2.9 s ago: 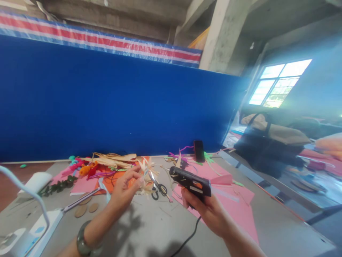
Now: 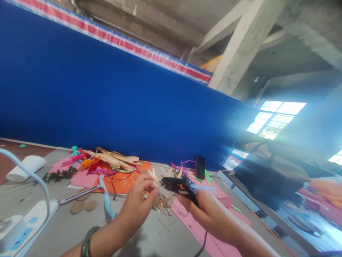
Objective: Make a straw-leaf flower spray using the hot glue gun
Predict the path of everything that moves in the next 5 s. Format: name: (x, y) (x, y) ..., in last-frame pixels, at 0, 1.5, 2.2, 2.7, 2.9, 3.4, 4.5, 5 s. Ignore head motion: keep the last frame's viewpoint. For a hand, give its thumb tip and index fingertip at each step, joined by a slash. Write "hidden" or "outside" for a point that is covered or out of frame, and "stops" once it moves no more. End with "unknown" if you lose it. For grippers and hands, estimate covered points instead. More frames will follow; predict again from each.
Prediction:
black hot glue gun: (180, 186) (174, 181) (174, 182) (174, 182) (174, 182) (174, 181) (174, 183) (178, 181)
right hand: (178, 194)/(188, 208) (176, 188)/(189, 196) (175, 188)/(186, 195) (175, 189)/(186, 196) (175, 188)/(186, 195) (175, 188)/(187, 195) (176, 191)/(186, 196) (180, 189)/(192, 198)

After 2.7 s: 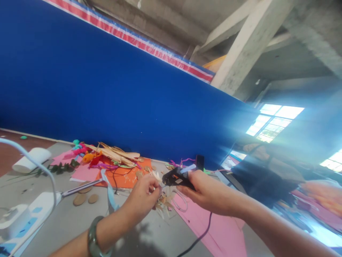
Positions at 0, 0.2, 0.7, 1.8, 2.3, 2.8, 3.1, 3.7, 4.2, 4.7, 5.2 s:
black hot glue gun: (177, 178) (178, 178) (177, 177) (178, 179) (182, 177) (185, 188) (179, 199) (182, 203) (185, 208) stops
straw flower spray with blue stem: (161, 190) (161, 190) (161, 190) (161, 191) (161, 189) (161, 179) (164, 184) (172, 196) (170, 194) (171, 194) (173, 196)
left hand: (160, 188)/(160, 194) (161, 188)/(159, 194) (161, 188)/(159, 192) (160, 189)/(160, 194) (160, 187)/(160, 193) (159, 180)/(162, 185) (160, 182)/(165, 183) (169, 195)/(173, 199) (169, 194)/(172, 199) (169, 194)/(173, 197) (170, 195)/(175, 198)
right hand: (179, 184)/(190, 191) (179, 184)/(190, 191) (179, 184)/(190, 190) (180, 186)/(189, 192) (184, 185)/(196, 193) (189, 198)/(186, 188) (184, 210)/(181, 197) (180, 181)/(171, 175) (170, 178)/(172, 183) (175, 183)/(176, 183) (174, 187)/(176, 185)

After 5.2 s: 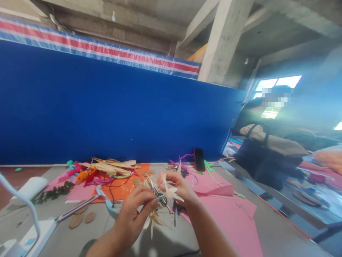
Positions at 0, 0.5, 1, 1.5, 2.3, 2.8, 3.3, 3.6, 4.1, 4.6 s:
left hand: (154, 200)/(161, 202) (154, 200)/(160, 202) (154, 200)/(158, 205) (154, 199)/(159, 203) (158, 202)/(159, 212) (156, 197)/(158, 209) (158, 203)/(164, 209) (157, 198)/(162, 210) (153, 196)/(152, 209) (155, 198)/(157, 204)
right hand: (158, 191)/(163, 187) (156, 189)/(162, 187) (156, 187)/(162, 187) (157, 193)/(159, 186) (164, 199)/(163, 192) (161, 195)/(161, 192) (160, 192)/(162, 194) (160, 194)/(161, 192) (162, 196)/(161, 183) (162, 197)/(163, 191)

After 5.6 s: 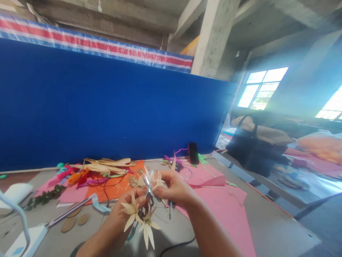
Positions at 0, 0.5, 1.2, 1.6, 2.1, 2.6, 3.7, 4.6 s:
left hand: (148, 195)/(150, 205) (147, 195)/(148, 205) (146, 200)/(150, 205) (143, 193)/(143, 207) (147, 197)/(148, 202) (148, 194)/(145, 206) unknown
right hand: (152, 191)/(153, 190) (151, 191)/(152, 191) (153, 191)/(153, 177) (152, 188)/(154, 186) (152, 189)/(154, 192) (153, 189)/(155, 195) (159, 195)/(159, 195) (155, 198)/(162, 187)

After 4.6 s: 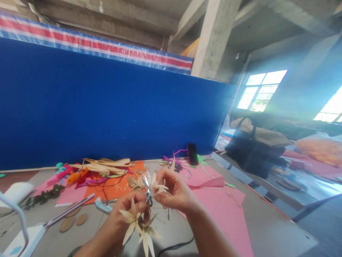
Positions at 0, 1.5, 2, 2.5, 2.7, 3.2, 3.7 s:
right hand: (153, 198)/(160, 187) (156, 195)/(155, 197) (157, 196)/(157, 199) stops

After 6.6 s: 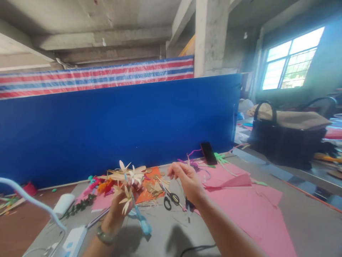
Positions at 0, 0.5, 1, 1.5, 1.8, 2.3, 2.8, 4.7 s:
straw flower spray with blue stem: (130, 188) (134, 183) (139, 178) (144, 174) (143, 175) (140, 172) (141, 173) (138, 170)
right hand: (172, 164)/(168, 173) (146, 212)/(146, 202) (143, 204)/(147, 208) (145, 203)/(147, 206) (145, 206)/(147, 208) (146, 196)/(146, 195) (143, 195)/(149, 194) unknown

